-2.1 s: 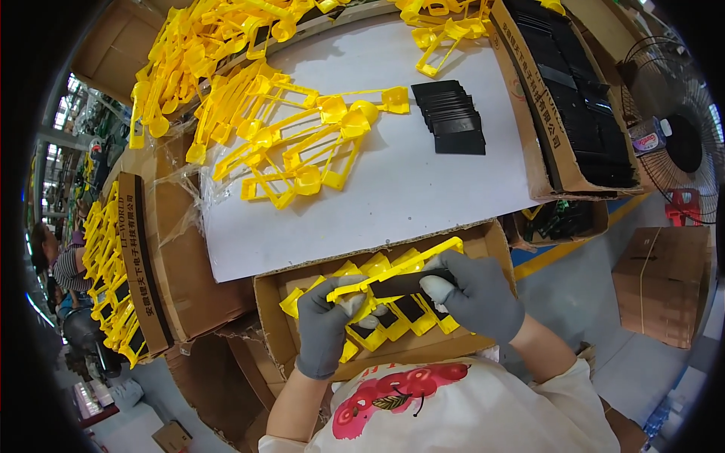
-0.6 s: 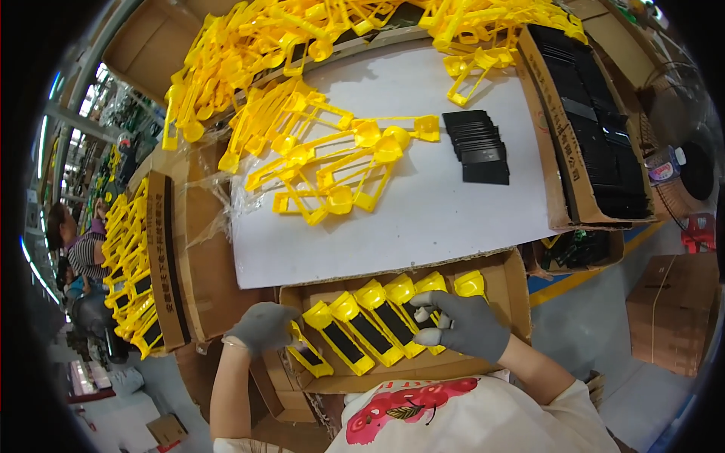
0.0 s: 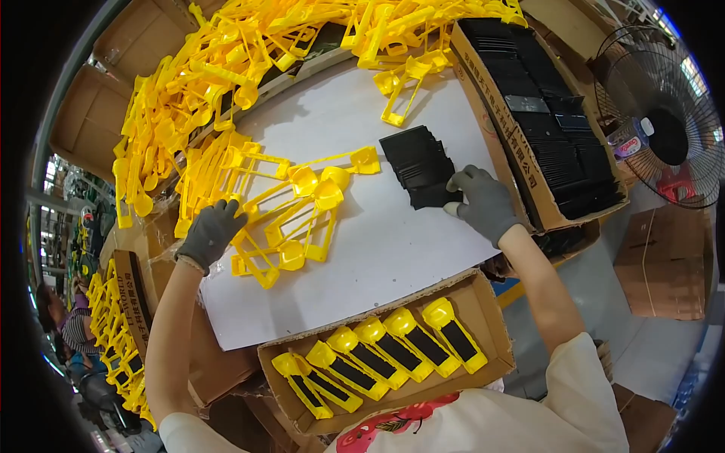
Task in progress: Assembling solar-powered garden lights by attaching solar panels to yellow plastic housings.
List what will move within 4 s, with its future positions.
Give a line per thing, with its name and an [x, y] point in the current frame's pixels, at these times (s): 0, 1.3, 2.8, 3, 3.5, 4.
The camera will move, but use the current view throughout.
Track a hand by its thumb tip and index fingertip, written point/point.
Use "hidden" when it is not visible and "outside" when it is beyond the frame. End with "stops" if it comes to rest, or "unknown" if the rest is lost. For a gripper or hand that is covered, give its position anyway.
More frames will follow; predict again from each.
yellow plastic housing: [247, 215] [369, 356] [294, 390] stops
black solar panel: [436, 199] [394, 349] [298, 395] stops
yellow plastic housing: [254, 256] [254, 256] [258, 259] [247, 264] [358, 345] [374, 349]
black solar panel: hidden [434, 208] [437, 195] [442, 205] [376, 359] [384, 367]
left hand: [231, 226]/[240, 220] [364, 373]/[361, 352] [242, 250]/[233, 225] [226, 265]/[220, 252] [335, 365]/[338, 340] [358, 371]/[357, 352]
right hand: [454, 206]/[458, 190] [402, 349]/[414, 320] [455, 196]/[457, 179] [461, 208]/[467, 196] [404, 343]/[402, 330] [410, 351]/[412, 340]

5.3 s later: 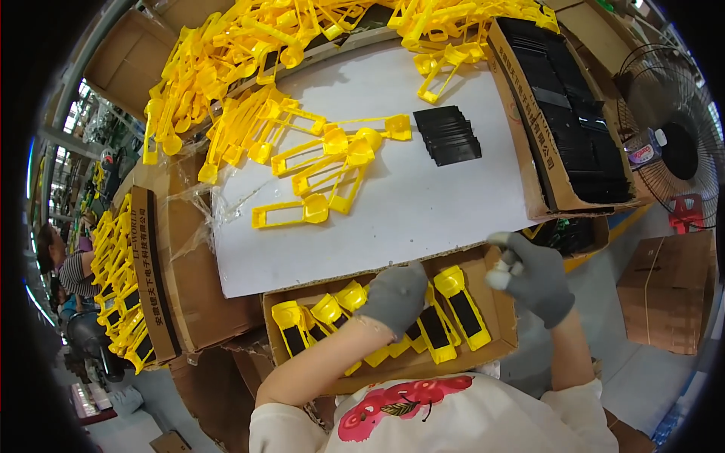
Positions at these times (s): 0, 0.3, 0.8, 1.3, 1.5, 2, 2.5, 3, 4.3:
yellow plastic housing: [290, 213] [282, 215] [286, 201] [339, 289] [382, 292] [404, 300] [404, 297] [412, 318] [453, 322]
black solar panel: [458, 155] [458, 155] [455, 166] [471, 233] [461, 293] [414, 311] [416, 308] [422, 323] [452, 316]
left hand: [422, 301]/[412, 285] [328, 217]/[344, 199] [282, 209]/[306, 191] [298, 291]/[296, 278] [345, 312]/[341, 294] [374, 327]/[377, 306] [373, 324]/[376, 303] [389, 334]/[392, 315] [347, 174]/[367, 128]
right hand: [485, 279]/[496, 241] [478, 172]/[474, 162] [472, 171]/[467, 154] [473, 220]/[475, 212] [481, 266]/[479, 258] [437, 306]/[439, 289] [436, 306]/[438, 291] [446, 307]/[458, 272] [457, 177]/[460, 161]

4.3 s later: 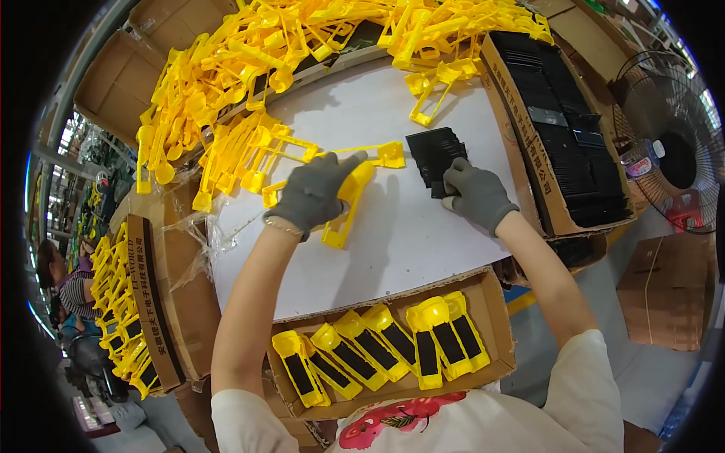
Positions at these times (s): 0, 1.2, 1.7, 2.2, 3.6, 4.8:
yellow plastic housing: [317, 204] [408, 335] [412, 332] [443, 363] [474, 367] [474, 367]
black solar panel: [449, 185] [418, 346] [423, 338] hidden [472, 347] [472, 347]
yellow plastic housing: [346, 210] [346, 210] [346, 210] [346, 210] [387, 218] [406, 313]
black solar panel: [460, 202] [460, 202] [460, 202] [460, 202] [475, 192] [419, 327]
left hand: [339, 206]/[357, 157] [377, 351]/[383, 330] [388, 349]/[391, 328] [419, 363]/[424, 352] [350, 232]/[347, 216] [378, 341]/[381, 321]
right hand: [451, 202]/[454, 186] [438, 324]/[443, 313] [436, 319]/[443, 308] [461, 362]/[469, 348] [468, 202]/[467, 191] [434, 314]/[440, 307]

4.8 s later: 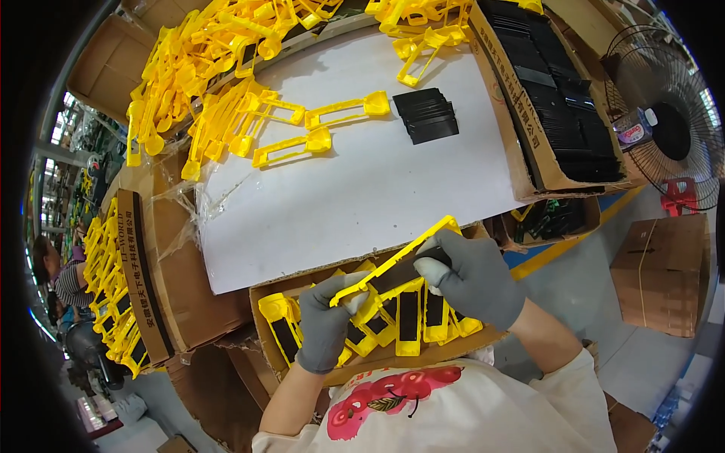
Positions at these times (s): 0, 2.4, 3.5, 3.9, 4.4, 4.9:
yellow plastic housing: [393, 263] [396, 313] [396, 313] [396, 313] hidden hidden
black solar panel: [406, 270] [399, 302] [399, 302] [399, 302] hidden hidden
yellow plastic housing: [292, 147] [367, 267] [387, 280] [409, 320] [405, 312] [405, 312]
black solar panel: [435, 133] [414, 257] [397, 285] [414, 323] [408, 316] [408, 316]
yellow plastic housing: [348, 111] [348, 111] [348, 111] [348, 111] [358, 107] [349, 137]
left hand: [365, 294]/[368, 273] [325, 264]/[327, 252] [367, 304]/[365, 290] [388, 323]/[386, 313] [350, 140]/[373, 113] [348, 120]/[378, 96]
right hand: [422, 262]/[429, 256] [430, 259]/[437, 248] [428, 266]/[445, 226] [442, 335]/[453, 309] [463, 170]/[460, 155] [452, 153]/[454, 137]

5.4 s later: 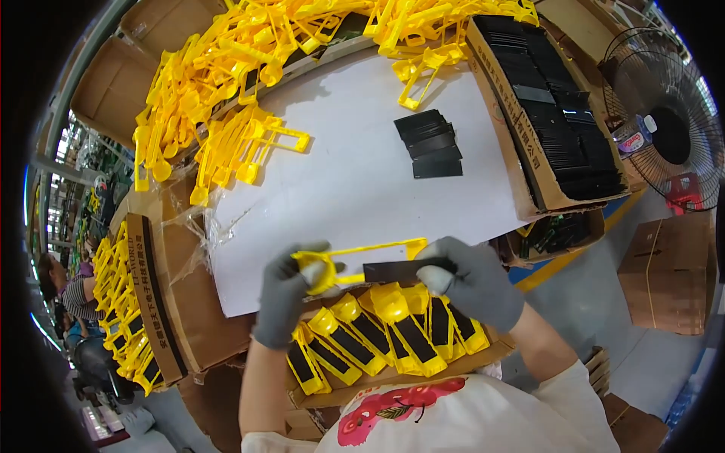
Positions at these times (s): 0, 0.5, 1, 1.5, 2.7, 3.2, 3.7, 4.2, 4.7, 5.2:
yellow plastic housing: [360, 263] [391, 291] [401, 290] [404, 292] [406, 311] [426, 322] stops
black solar panel: [402, 271] [403, 296] [412, 297] [411, 298] hidden [431, 327] stops
bunch of yellow housings: [230, 149] [230, 149] [230, 149] [230, 149] [230, 149] [229, 140] [262, 157] [303, 206] [291, 214] [291, 214]
yellow plastic housing: [280, 136] [280, 136] [280, 136] [280, 136] [280, 136] [280, 136] [340, 177] [404, 254] [404, 255] [370, 255]
yellow plastic housing: hidden hidden hidden hidden hidden hidden [283, 181] [343, 251] stops
left hand: [322, 264]/[324, 243] [354, 303]/[361, 289] [365, 307]/[368, 290] [374, 313]/[376, 294] [434, 347]/[428, 302] [238, 154]/[219, 138] [267, 158]/[257, 132] [293, 208]/[289, 165] [358, 267]/[362, 247] [334, 284]/[329, 269]
right hand: [425, 269]/[426, 256] [421, 294]/[426, 284] [429, 295]/[437, 282] [424, 297]/[434, 284] [466, 311]/[490, 273] [410, 155]/[414, 125] [413, 162]/[418, 128] [417, 172]/[422, 138] [452, 199]/[452, 186] [445, 198]/[448, 182]

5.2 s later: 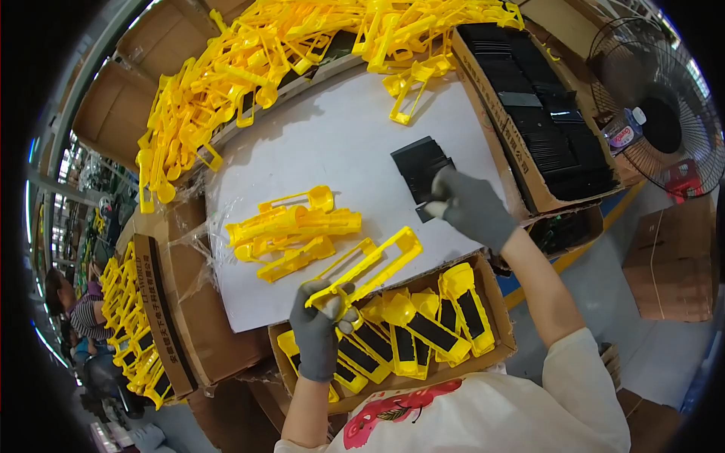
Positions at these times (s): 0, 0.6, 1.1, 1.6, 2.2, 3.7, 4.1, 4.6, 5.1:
yellow plastic housing: [365, 270] [399, 308] [401, 313] [416, 366] [350, 342] hidden hidden hidden hidden
black solar panel: [432, 205] [413, 315] [413, 322] hidden hidden hidden hidden hidden hidden
yellow plastic housing: [342, 264] [342, 264] [342, 264] [342, 264] [342, 264] [386, 303] [389, 311] [390, 361] [313, 361]
black solar panel: [435, 209] [435, 209] [435, 209] [435, 209] [435, 209] [401, 308] [399, 317] [346, 355] [310, 378]
left hand: [333, 298]/[327, 285] [369, 332]/[373, 314] [381, 340]/[378, 323] [398, 371]/[401, 358] [354, 337]/[334, 325] [357, 327]/[361, 310] [374, 331]/[375, 316] [378, 369]/[378, 354] [319, 353]/[305, 338]
right hand: [434, 210]/[437, 194] [429, 315]/[429, 303] [426, 324]/[440, 302] [443, 366]/[449, 354] [433, 340]/[447, 340] [417, 307]/[422, 294] [409, 320]/[420, 304] [424, 349]/[428, 339] [448, 199]/[443, 183]

